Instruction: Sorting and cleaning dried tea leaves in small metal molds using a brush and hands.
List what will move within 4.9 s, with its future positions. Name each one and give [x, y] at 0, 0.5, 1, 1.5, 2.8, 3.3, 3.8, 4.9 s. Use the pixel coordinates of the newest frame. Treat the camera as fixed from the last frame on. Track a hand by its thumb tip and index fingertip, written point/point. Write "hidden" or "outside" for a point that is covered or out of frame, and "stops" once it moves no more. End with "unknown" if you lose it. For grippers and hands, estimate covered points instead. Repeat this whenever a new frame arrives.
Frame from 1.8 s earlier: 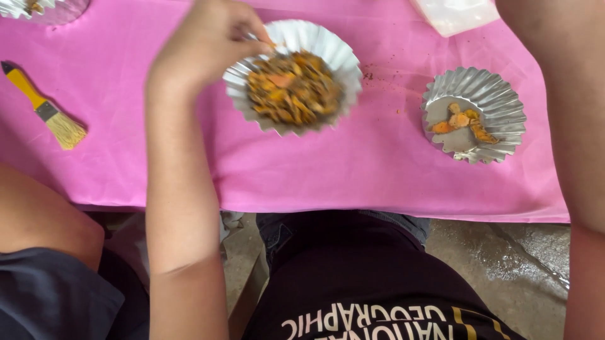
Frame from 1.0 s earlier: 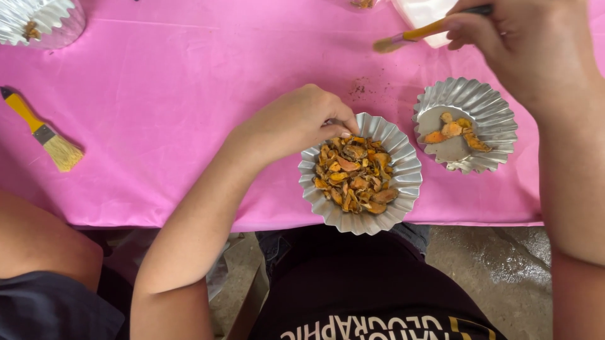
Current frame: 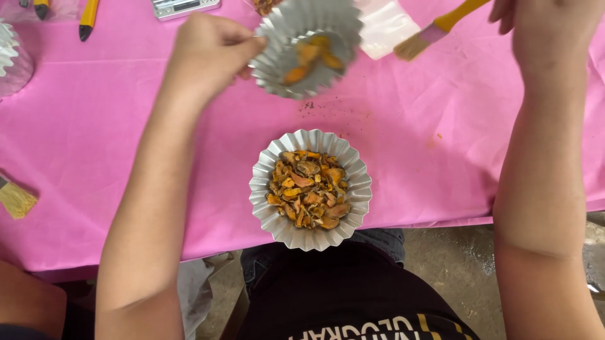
fluted metal mold with a few slices: [306, 45] [259, 43] [248, 43] [240, 41] [243, 42] [249, 43] [256, 46] [243, 45]
yellow-handled brush: [454, 16] [429, 14] [419, 42] [393, 45] [371, 64] [370, 65] [476, 113] [450, 50]
left hand: [262, 41]/[262, 61] [212, 34]/[221, 50] [195, 37]/[200, 55] [187, 32]/[194, 50] [189, 25]/[195, 49] [195, 26]/[201, 49] [198, 28]/[193, 44] [187, 25]/[178, 40]
right hand: outside/[518, 25] outside/[422, 17] [426, 5]/[437, 32] [395, 12]/[400, 47] [372, 37]/[380, 55] [369, 41]/[379, 55] [491, 56]/[505, 94] [506, 47]/[499, 57]

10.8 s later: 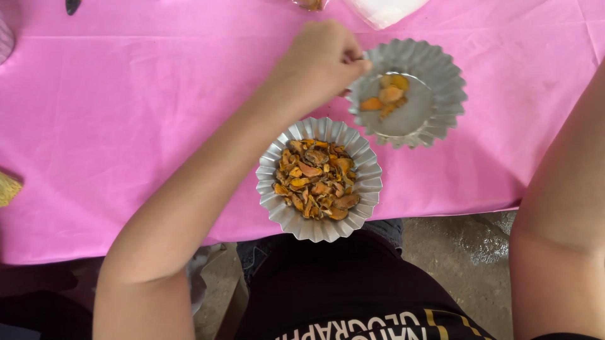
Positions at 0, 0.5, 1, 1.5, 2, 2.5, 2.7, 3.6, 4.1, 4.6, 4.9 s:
yellow-handled brush: hidden hidden [438, 66] [428, 76] [406, 82] [424, 86] [415, 93] [426, 89] [432, 95] [411, 85] [413, 85]
left hand: [369, 66]/[358, 87] [335, 80]/[333, 95] [337, 188]/[342, 168] [320, 133]/[323, 153] [339, 163]/[327, 172] [343, 178]/[336, 165] [329, 161]/[346, 172] [338, 167]/[339, 165] [338, 163]/[338, 154] [340, 163]/[340, 153] [339, 162]/[344, 152]

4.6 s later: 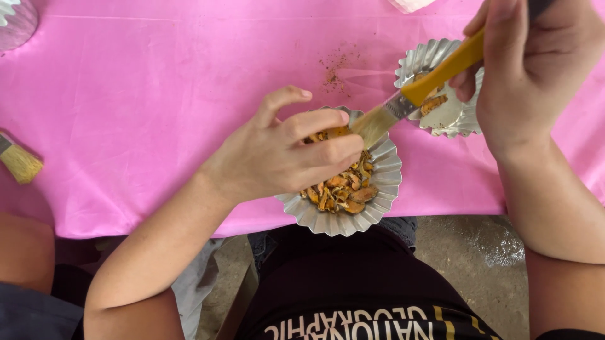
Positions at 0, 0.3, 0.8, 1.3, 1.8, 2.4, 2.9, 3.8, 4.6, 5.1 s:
yellow-handled brush: [449, 70] [451, 70] [480, 67] [469, 119] [481, 77] [488, 56] [460, 87] [469, 81] [465, 67] [469, 57]
dried orange slice: hidden hidden [340, 135] [334, 119] [336, 117] [337, 111] [330, 108] [332, 112] [358, 151] [367, 155]
left hand: [361, 154]/[363, 143] [359, 152]/[367, 142] [341, 138]/[338, 137] [328, 122]/[334, 116] [326, 116]/[334, 108] [323, 110]/[330, 101] [324, 110]/[326, 83] [326, 113]/[320, 83] [346, 160]/[332, 179] [352, 176]/[333, 192]
right hand: outside/[473, 38] outside/[474, 41] [584, 22]/[545, 24] [579, 103]/[540, 90] outside/[548, 60] [604, 24]/[557, 26] [586, 90]/[530, 74] outside/[554, 45] outside/[508, 14] outside/[522, 5]

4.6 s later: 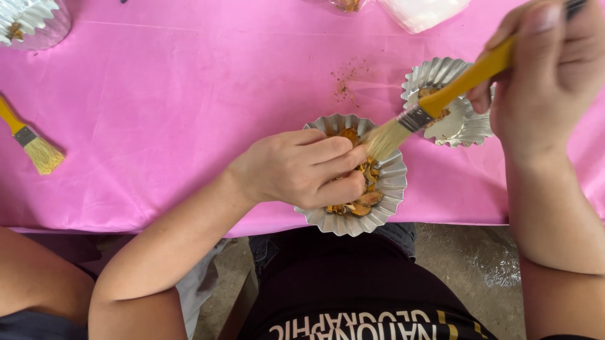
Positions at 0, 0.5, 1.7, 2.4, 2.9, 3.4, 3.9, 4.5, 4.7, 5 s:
yellow-handled brush: [468, 81] [472, 73] [528, 19] [498, 53] [480, 80] [471, 94] [473, 102] [475, 102] [494, 67] [504, 52]
dried orange slice: [371, 151] [378, 155] [429, 122] stops
round dried orange slice: [349, 137] [349, 137] hidden [353, 136] [358, 125] [363, 132] [367, 129] [367, 132] [365, 123] [370, 133]
left hand: [358, 159]/[344, 177] [363, 175]/[345, 190] [364, 112]/[379, 122] [348, 138]/[357, 129] [358, 124]/[358, 117] [359, 125]/[365, 122] [361, 127]/[366, 122] [359, 132]/[366, 127] [360, 120]/[365, 118] [361, 143]/[372, 132]
right hand: [550, 6]/[507, 36] outside/[519, 29] outside/[542, 38] [600, 27]/[554, 28] [567, 61]/[522, 60] [545, 76]/[501, 73] [570, 70]/[521, 67] [563, 75]/[522, 65] outside/[548, 38] outside/[532, 65]

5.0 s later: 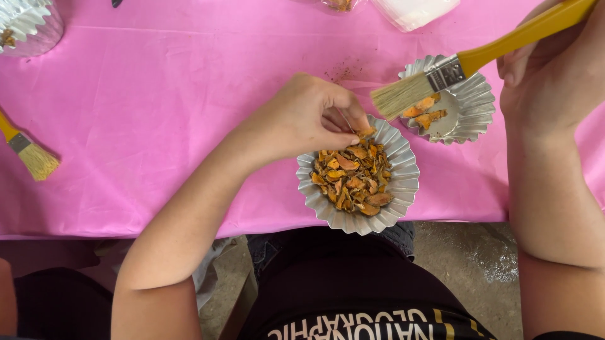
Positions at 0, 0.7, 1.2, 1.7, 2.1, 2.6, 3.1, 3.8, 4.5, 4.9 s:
yellow-handled brush: [496, 50] [477, 73] [475, 86] [482, 66] [482, 77] [473, 65] [473, 78] [473, 73] [484, 60] [499, 38]
round dried orange slice: [366, 133] [357, 125] [359, 115] [364, 104] [365, 112] [367, 117] [365, 106] [357, 112] [366, 114] [370, 88]
left hand: [357, 143]/[368, 132] [359, 138]/[370, 118] [366, 116]/[367, 102] [351, 101]/[364, 89] [362, 110]/[366, 80] [368, 113]/[368, 82] [358, 107]/[366, 78] [360, 111]/[368, 78] [366, 111]/[367, 79] [371, 95]/[373, 67]
right hand: outside/[525, 62] [580, 11]/[518, 35] [588, 53]/[526, 57] [558, 43]/[513, 45] [593, 55]/[536, 55] [563, 25]/[515, 39] [581, 30]/[523, 48] [560, 35]/[516, 40] [576, 19]/[525, 34] outside/[539, 43]

